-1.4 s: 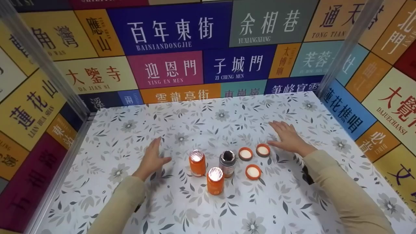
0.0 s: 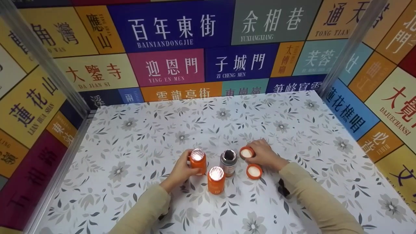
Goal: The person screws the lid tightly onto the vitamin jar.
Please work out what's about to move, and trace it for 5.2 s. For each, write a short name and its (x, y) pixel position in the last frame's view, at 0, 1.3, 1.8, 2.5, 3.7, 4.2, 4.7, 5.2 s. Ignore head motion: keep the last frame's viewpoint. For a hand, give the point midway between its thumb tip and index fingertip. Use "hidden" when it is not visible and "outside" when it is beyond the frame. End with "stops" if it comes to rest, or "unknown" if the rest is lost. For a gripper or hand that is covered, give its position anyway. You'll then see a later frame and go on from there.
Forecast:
gray lid with orange rim: (246, 153) (228, 130) (214, 139) (208, 140) (200, 148) (199, 150) stops
right hand: (250, 152) (230, 127) (216, 136) (209, 139) (201, 148) (202, 149) stops

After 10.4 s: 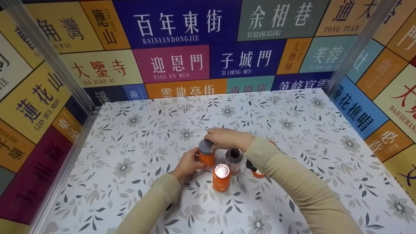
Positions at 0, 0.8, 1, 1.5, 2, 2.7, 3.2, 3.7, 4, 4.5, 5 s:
left hand: (211, 155) (211, 155) (211, 155) (212, 155) (212, 154) (211, 156) (213, 157) (214, 157) (214, 156) (206, 161) (217, 173)
right hand: (213, 145) (213, 145) (212, 145) (212, 147) (213, 146) (211, 145) (211, 146) (211, 145) (220, 132) (255, 145) (263, 167)

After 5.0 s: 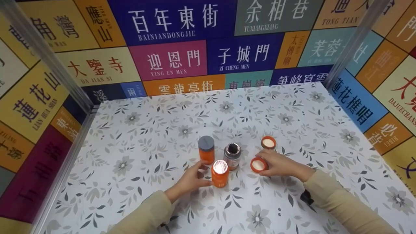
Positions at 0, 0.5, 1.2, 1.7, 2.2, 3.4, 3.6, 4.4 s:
orange lid: (259, 165) (259, 165) (254, 162) (239, 167) (236, 167) (221, 169) stops
left hand: (216, 169) (225, 171) stops
right hand: (262, 162) (262, 163) (256, 160) (242, 163) (238, 161) (222, 166) stops

